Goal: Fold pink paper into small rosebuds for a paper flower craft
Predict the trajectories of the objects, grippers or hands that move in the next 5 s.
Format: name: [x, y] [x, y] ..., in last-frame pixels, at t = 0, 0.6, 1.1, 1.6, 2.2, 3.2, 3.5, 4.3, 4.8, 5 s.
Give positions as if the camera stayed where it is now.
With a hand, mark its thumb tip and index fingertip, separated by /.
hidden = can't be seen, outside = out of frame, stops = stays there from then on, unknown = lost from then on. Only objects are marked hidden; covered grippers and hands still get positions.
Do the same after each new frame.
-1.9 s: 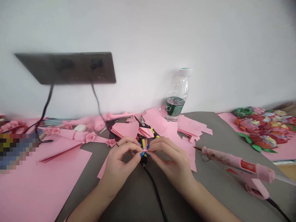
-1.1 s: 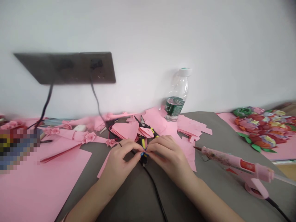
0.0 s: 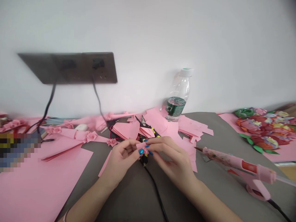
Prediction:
left hand: [143, 148]/[144, 147] [147, 150]/[143, 148] [143, 145]/[141, 148] [146, 148]/[141, 156] [146, 150]/[145, 153] [144, 150]/[140, 157] [144, 150]/[140, 157] [144, 151]/[138, 159] [142, 148]/[137, 155] [141, 147]/[140, 149]
right hand: [151, 148]/[146, 152] [148, 148]/[147, 154] [145, 152]/[148, 154] [147, 148]/[149, 160] [150, 148]/[148, 152] [149, 150]/[145, 154] [149, 149]/[146, 153] [149, 149]/[145, 152] [149, 152]/[138, 150] [149, 153]/[137, 149]

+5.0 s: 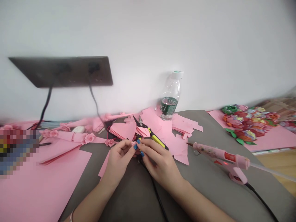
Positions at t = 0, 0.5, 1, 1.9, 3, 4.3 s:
small folded pink paper rosebud: [136, 147] [141, 147] [141, 149] [143, 147] stops
left hand: [138, 146]/[137, 148] [139, 145]/[140, 147] [142, 150]/[142, 151] [140, 148]/[144, 146] [139, 150]/[147, 149] [138, 150]/[143, 151]
right hand: [146, 151]/[135, 147] [148, 145]/[142, 148] [145, 146]/[147, 151] [147, 144]/[152, 146] [147, 144]/[147, 148] [145, 151]/[143, 152]

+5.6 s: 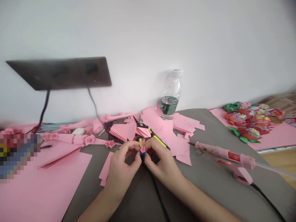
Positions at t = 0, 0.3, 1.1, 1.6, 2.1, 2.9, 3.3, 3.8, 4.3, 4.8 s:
left hand: [137, 152]/[140, 145] [137, 154]/[137, 151] [138, 152]/[140, 147] [138, 150]/[142, 150] [138, 150]/[136, 145] [140, 148]/[135, 144] [140, 150]/[135, 145] [131, 141]/[131, 141] [139, 150]/[142, 152] [137, 149]/[133, 139]
right hand: [147, 153]/[144, 155] [147, 154]/[141, 150] [146, 150]/[144, 153] [146, 150]/[146, 154] [145, 151]/[146, 154] [142, 149]/[145, 154] [141, 150]/[144, 152] [146, 145]/[148, 147] [144, 150]/[146, 151] [142, 151]/[144, 154]

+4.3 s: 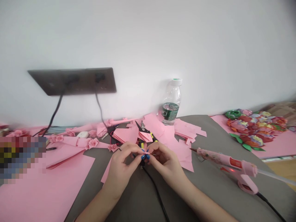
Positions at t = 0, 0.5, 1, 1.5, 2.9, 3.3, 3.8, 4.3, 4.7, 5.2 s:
left hand: [141, 153]/[145, 155] [140, 153]/[136, 143] [142, 152]/[138, 153] [140, 151]/[137, 147] [141, 152]/[141, 152] [142, 152]/[137, 154] [142, 151]/[138, 150] [144, 152]/[143, 151] stops

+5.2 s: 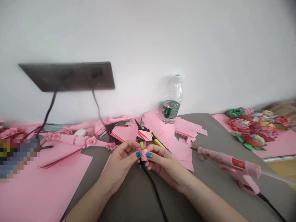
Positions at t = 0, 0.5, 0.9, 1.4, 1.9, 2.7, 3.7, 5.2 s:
left hand: [143, 149]/[141, 149] [143, 156]/[147, 147] [145, 153]/[144, 147] [146, 152]/[148, 151] [143, 151]/[147, 155] [143, 153]/[150, 156] [143, 154]/[148, 151] [144, 154]/[144, 149]
right hand: [146, 153]/[146, 156] [146, 150]/[147, 155] [151, 148]/[148, 150] [149, 153]/[148, 158] [149, 152]/[149, 157] [151, 153]/[148, 160] [150, 155]/[146, 162] [147, 152]/[148, 152]

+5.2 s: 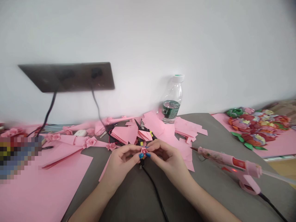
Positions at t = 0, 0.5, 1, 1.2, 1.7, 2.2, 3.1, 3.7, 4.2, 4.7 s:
small folded pink paper rosebud: [144, 152] [144, 152] [144, 155] [146, 157] [146, 155] [144, 154] [146, 161] [144, 155] [145, 156] [146, 160]
left hand: [144, 154]/[144, 149] [143, 153]/[145, 148] [143, 154]/[145, 149] [144, 156]/[147, 152] [145, 155]/[149, 150] [144, 155]/[144, 151] [148, 161]/[148, 158] [145, 156]/[144, 150] [144, 157]/[145, 155] [146, 159]/[147, 159]
right hand: [147, 152]/[148, 152] [147, 152]/[148, 154] [147, 153]/[148, 154] [146, 156]/[149, 158] [149, 148]/[150, 151] [146, 153]/[148, 154] [149, 157]/[152, 157] [145, 152]/[149, 156] [144, 155]/[148, 158] [147, 157]/[151, 157]

